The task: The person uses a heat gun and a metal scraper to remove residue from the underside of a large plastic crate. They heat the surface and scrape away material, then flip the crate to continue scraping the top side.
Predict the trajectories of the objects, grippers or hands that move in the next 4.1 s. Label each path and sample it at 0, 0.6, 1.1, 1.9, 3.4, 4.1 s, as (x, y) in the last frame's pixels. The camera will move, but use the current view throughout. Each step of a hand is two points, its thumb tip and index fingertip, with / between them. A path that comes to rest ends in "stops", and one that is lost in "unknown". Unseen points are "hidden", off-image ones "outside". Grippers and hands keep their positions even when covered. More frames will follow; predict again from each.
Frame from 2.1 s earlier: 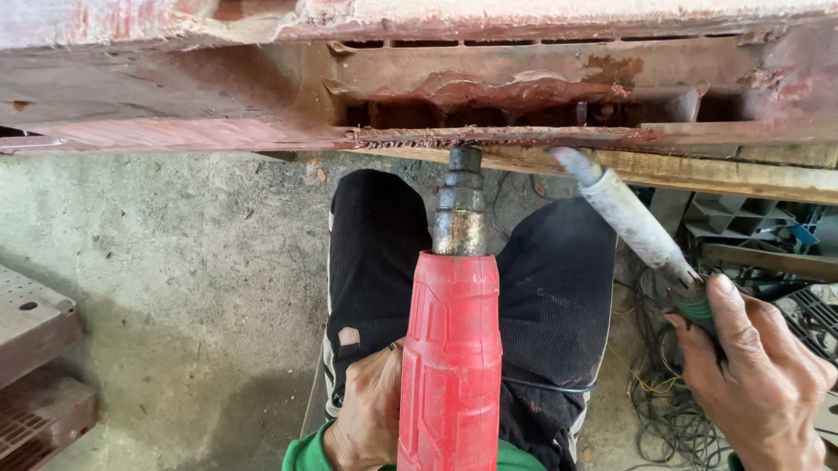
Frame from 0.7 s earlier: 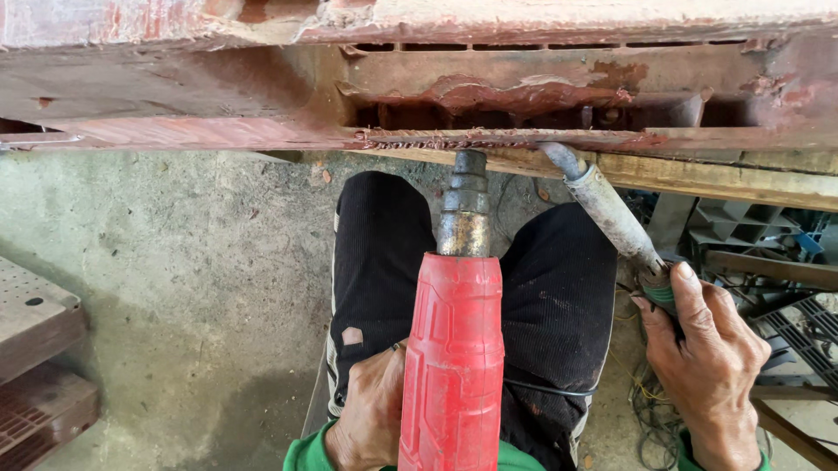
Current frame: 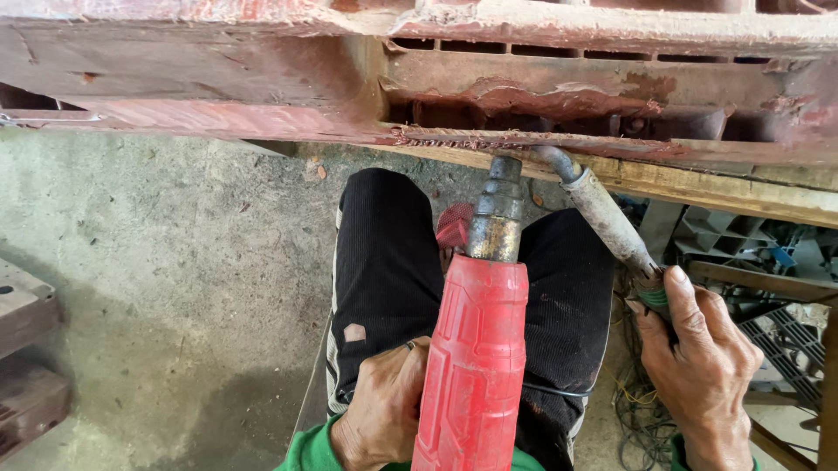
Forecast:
red heat gun: (478, 351) (472, 346) (474, 345) (475, 344) (461, 349) (445, 344)
metal scraper iron with green handle: (635, 258) (635, 257) (633, 257) (641, 267) (625, 277) (624, 262)
left hand: (461, 396)/(451, 338) (459, 399)/(451, 344) (457, 396)/(446, 348) (454, 392)/(443, 354) (450, 395)/(450, 338) (435, 382)/(427, 325)
right hand: (641, 307)/(675, 262) (643, 308)/(671, 264) (648, 310)/(671, 263) (650, 325)/(679, 271) (645, 328)/(670, 275) (644, 315)/(667, 264)

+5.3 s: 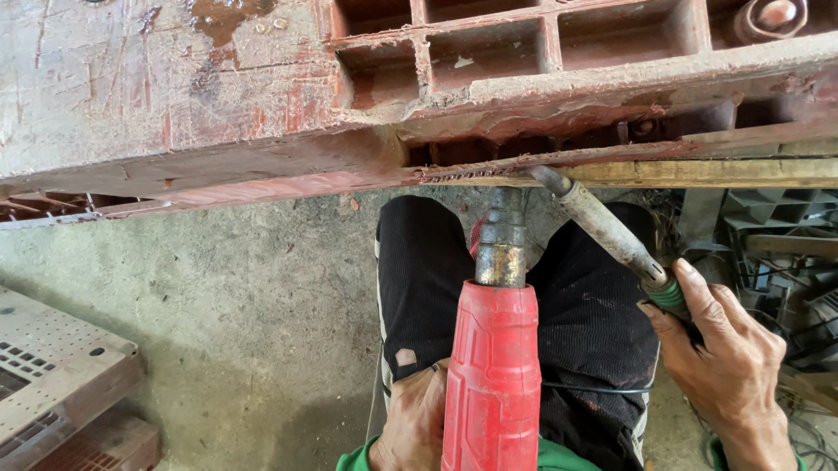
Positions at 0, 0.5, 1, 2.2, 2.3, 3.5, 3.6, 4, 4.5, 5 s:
red heat gun: (494, 364) (528, 373) (534, 372) (554, 372) (555, 372) (554, 370) (557, 372) (562, 373) (551, 373) (510, 361)
metal scraper iron with green handle: (642, 263) (669, 269) (712, 263) (770, 278) (767, 275) (782, 256) (788, 256) (729, 269) (689, 275) (636, 274)
left hand: (482, 410)/(476, 355) (501, 411)/(492, 370) (512, 412)/(498, 366) (529, 422)/(516, 368) (531, 423)/(518, 373) (527, 420)/(516, 372) (529, 413)/(515, 370) (533, 416)/(524, 367) (526, 417)/(520, 374) (507, 417)/(487, 364)
right hand: (650, 309)/(684, 262) (679, 316)/(713, 264) (729, 312)/(761, 260) (780, 328)/(822, 286) (776, 317)/(815, 274) (793, 305)/(832, 259) (789, 304)/(829, 254) (727, 338)/(771, 274) (677, 354)/(725, 291) (646, 339)/(677, 283)

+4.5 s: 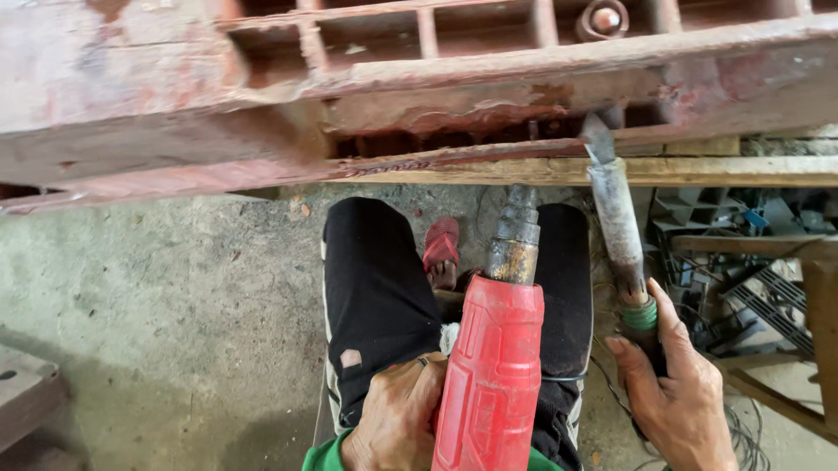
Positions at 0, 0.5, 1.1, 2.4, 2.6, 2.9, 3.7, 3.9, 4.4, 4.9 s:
red heat gun: (495, 362) (457, 351) (434, 349) (402, 338) (407, 337) (418, 331) (431, 300) (421, 292) (412, 333) (414, 338)
metal scraper iron with green handle: (628, 268) (581, 267) (565, 288) (528, 269) (527, 268) (529, 263) (562, 225) (575, 237) (547, 280) (552, 285)
left hand: (470, 406)/(465, 364) (453, 407)/(434, 355) (440, 408)/(421, 353) (421, 415)/(406, 348) (420, 413)/(399, 338) (427, 417)/(402, 342) (434, 407)/(407, 348) (434, 407)/(405, 344) (388, 364)/(442, 356) (403, 375)/(438, 361)
right hand: (617, 343)/(660, 283) (590, 329)/(617, 275) (547, 335)/(560, 311) (520, 316)/(534, 301) (520, 314)/(534, 300) (520, 309)/(533, 296) (569, 280)/(565, 262) (573, 296)/(576, 282) (535, 331)/(540, 315) (535, 336)/(542, 318)

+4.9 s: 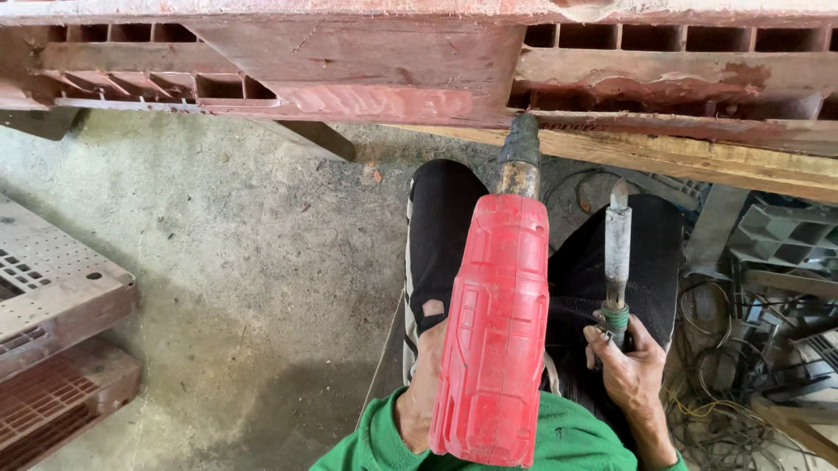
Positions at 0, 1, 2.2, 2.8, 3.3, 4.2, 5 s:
red heat gun: (499, 294) (498, 300) (527, 304) (538, 305) (542, 303) (515, 317) (528, 318)
metal scraper iron with green handle: (615, 281) (606, 282) (603, 280) (602, 280) (604, 279) (636, 265) (662, 256)
left hand: (484, 326)/(519, 320) (483, 328)/(513, 336) (536, 381)/(528, 323) (542, 379)/(534, 314) (545, 387)/(536, 310) (524, 385)/(525, 347) (519, 388)/(511, 307)
right hand: (590, 328)/(598, 313) (585, 329)/(592, 315) (580, 327)/(588, 317) (581, 328)/(586, 322) (583, 328)/(588, 317) (631, 320)/(666, 273) (660, 310)/(700, 255)

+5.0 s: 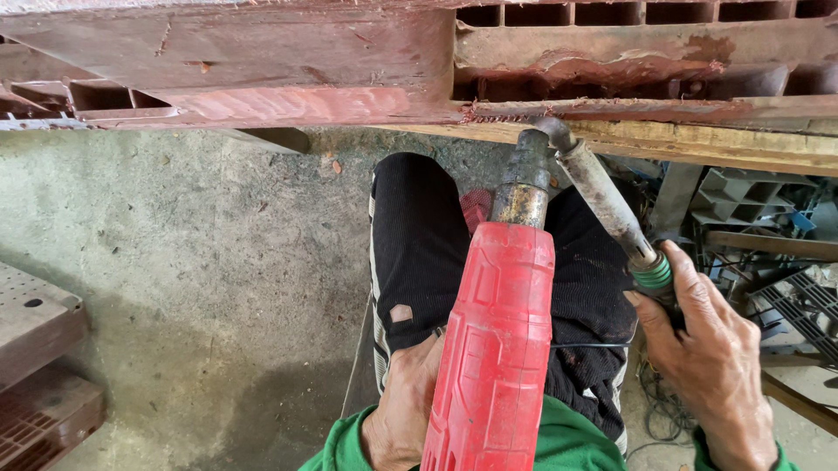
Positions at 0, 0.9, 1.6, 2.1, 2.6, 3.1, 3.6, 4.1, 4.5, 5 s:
red heat gun: (499, 318) (502, 317) (502, 317) (490, 320) (480, 322) (481, 322) (487, 326) (490, 322) (512, 327) (521, 323)
metal scraper iron with green handle: (632, 239) (652, 238) (640, 234) (635, 230) (621, 228) (623, 229) (632, 243) (643, 243) (652, 245) (696, 239)
left hand: (494, 393)/(481, 308) (496, 389)/(489, 320) (495, 383)/(486, 309) (485, 389)/(473, 315) (473, 384)/(465, 318) (471, 391)/(460, 319) (472, 402)/(466, 318) (471, 402)/(462, 328) (485, 395)/(474, 334) (497, 389)/(488, 331)
right hand: (632, 295)/(670, 237) (653, 296)/(690, 242) (637, 281)/(675, 236) (636, 273)/(669, 224) (627, 273)/(657, 223) (631, 280)/(660, 227) (632, 296)/(667, 237) (643, 296)/(682, 239) (653, 297)/(691, 243) (718, 285)/(745, 234)

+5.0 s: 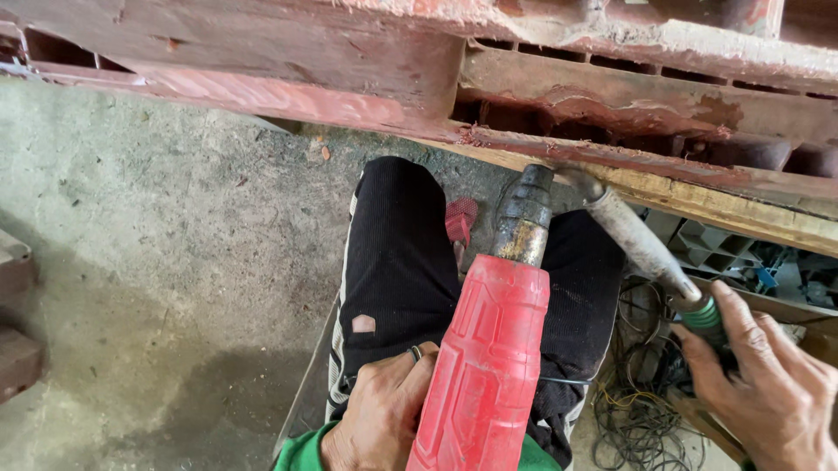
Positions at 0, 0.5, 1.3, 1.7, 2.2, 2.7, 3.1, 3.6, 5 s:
red heat gun: (490, 344) (497, 344) (475, 335) (484, 331) (479, 335) (474, 337) (467, 335) (457, 334) (420, 353)
metal scraper iron with green handle: (674, 280) (684, 248) (589, 271) (608, 270) (597, 261) (585, 255) (577, 252) (546, 259) (494, 309)
left hand: (456, 409)/(455, 348) (468, 412)/(464, 345) (459, 407)/(456, 332) (454, 401)/(453, 336) (454, 414)/(446, 339) (452, 402)/(449, 342) (446, 401)/(446, 336) (454, 400)/(448, 337) (372, 399)/(376, 354)
right hand: (690, 329)/(723, 282) (698, 301)/(733, 253) (586, 323)/(619, 286) (597, 313)/(633, 278) (590, 302)/(623, 264) (582, 298)/(612, 256) (575, 296)/(603, 254) (534, 300)/(564, 267) (505, 397)/(470, 333)

